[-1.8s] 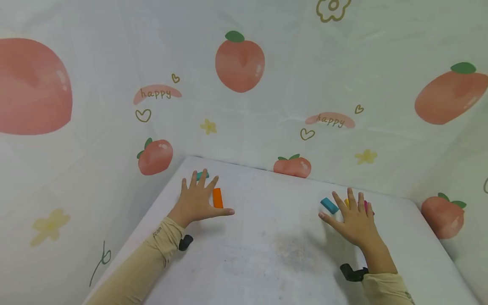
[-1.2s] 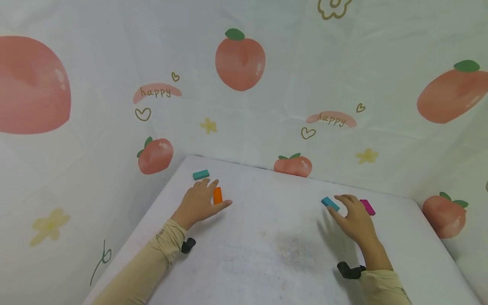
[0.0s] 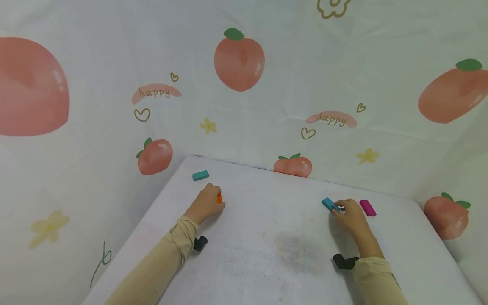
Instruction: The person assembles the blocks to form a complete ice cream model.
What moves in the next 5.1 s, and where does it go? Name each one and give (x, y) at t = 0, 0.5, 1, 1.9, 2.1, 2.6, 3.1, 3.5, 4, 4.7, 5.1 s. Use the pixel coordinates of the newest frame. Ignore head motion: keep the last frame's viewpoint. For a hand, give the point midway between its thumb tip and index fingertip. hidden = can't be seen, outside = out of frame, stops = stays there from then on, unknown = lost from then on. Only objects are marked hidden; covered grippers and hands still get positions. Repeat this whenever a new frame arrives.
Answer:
orange long block: (220, 197) (220, 197) (222, 198) (235, 209) (239, 212) (249, 221) (259, 231) (265, 236) (267, 240) stops
blue block: (330, 205) (330, 205) (330, 206) (320, 205) (316, 204) (305, 205) (294, 207) (286, 210) (281, 214) stops
left hand: (219, 201) (217, 204) (220, 206) (233, 218) (236, 223) (246, 234) (257, 245) (264, 250) (267, 254) (272, 212) (278, 214)
right hand: (333, 210) (334, 210) (334, 211) (323, 211) (319, 210) (309, 211) (298, 212) (290, 216) (284, 220) stops

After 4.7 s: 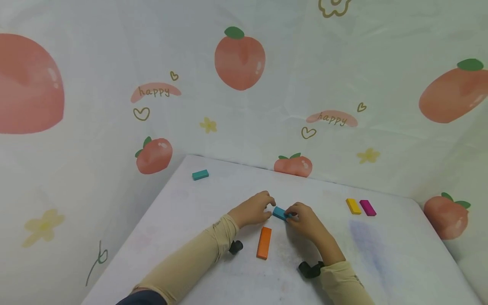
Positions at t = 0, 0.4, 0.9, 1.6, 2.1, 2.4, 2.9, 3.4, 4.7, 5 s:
blue block: (281, 213) (281, 214) (281, 214) (276, 217) (270, 220) (269, 222) stops
left hand: (272, 212) (278, 213) (277, 213) (270, 215) (265, 220) (264, 222) stops
right hand: (285, 220) (285, 219) (285, 219) (279, 220) (274, 225) (273, 226) (272, 229) (272, 228) (357, 208) (356, 211)

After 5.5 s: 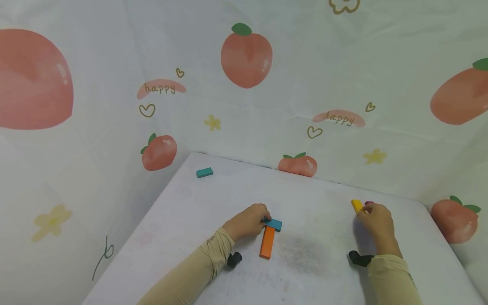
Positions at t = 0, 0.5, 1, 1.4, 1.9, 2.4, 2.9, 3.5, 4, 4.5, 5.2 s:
yellow block: (358, 206) (357, 205) (350, 205) (339, 203) (324, 202) (308, 202) (298, 203) (295, 205) (295, 205) (294, 206) (287, 206)
left hand: (267, 224) (266, 223) (266, 224) (266, 223) (267, 224) (266, 223) (270, 215) (288, 203) (289, 204) (289, 204) (281, 203)
right hand: (364, 213) (363, 214) (356, 213) (344, 211) (328, 210) (312, 209) (301, 211) (297, 211) (297, 212) (297, 212) (290, 211)

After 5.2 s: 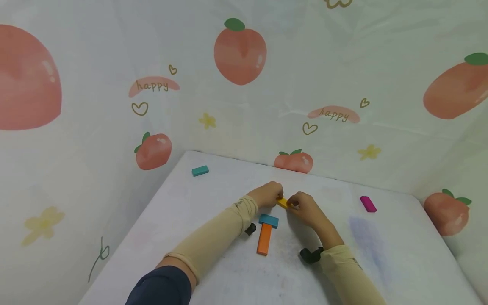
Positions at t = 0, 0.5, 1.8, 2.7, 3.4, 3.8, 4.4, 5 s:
yellow block: (283, 203) (275, 206) (271, 213) stops
left hand: (278, 200) (270, 204) (265, 213) stops
right hand: (286, 208) (278, 211) (274, 217) (291, 207) (356, 200) (368, 206) (373, 210) (368, 209)

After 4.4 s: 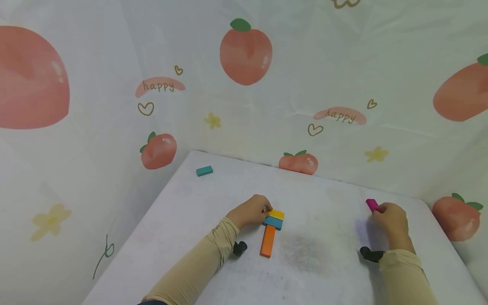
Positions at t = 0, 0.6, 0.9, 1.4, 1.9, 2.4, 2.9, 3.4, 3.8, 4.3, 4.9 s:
magenta block: (374, 206) (368, 204) (364, 203) (349, 200) (330, 197) (312, 195) (301, 195) (290, 197) (283, 199) stops
left hand: (269, 214) (269, 213) (269, 213) (269, 214) (269, 213) (269, 214) (268, 214) (268, 214) (272, 202) (279, 195) (275, 199)
right hand: (380, 213) (374, 212) (369, 210) (354, 207) (334, 203) (316, 201) (305, 201) (293, 202) (286, 204) (287, 205) (283, 205)

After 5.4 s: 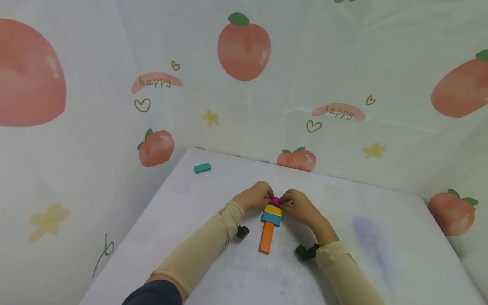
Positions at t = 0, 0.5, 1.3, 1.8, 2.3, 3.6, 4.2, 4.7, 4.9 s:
teal block: (202, 168) (202, 168) (202, 168) (202, 168) (202, 168) (204, 168) (211, 169) (228, 173) (235, 175)
left hand: (270, 200) (269, 203) (269, 204) (267, 202) (240, 184) (196, 170) (203, 172) (220, 175) (228, 177)
right hand: (278, 206) (277, 208) (274, 215) stops

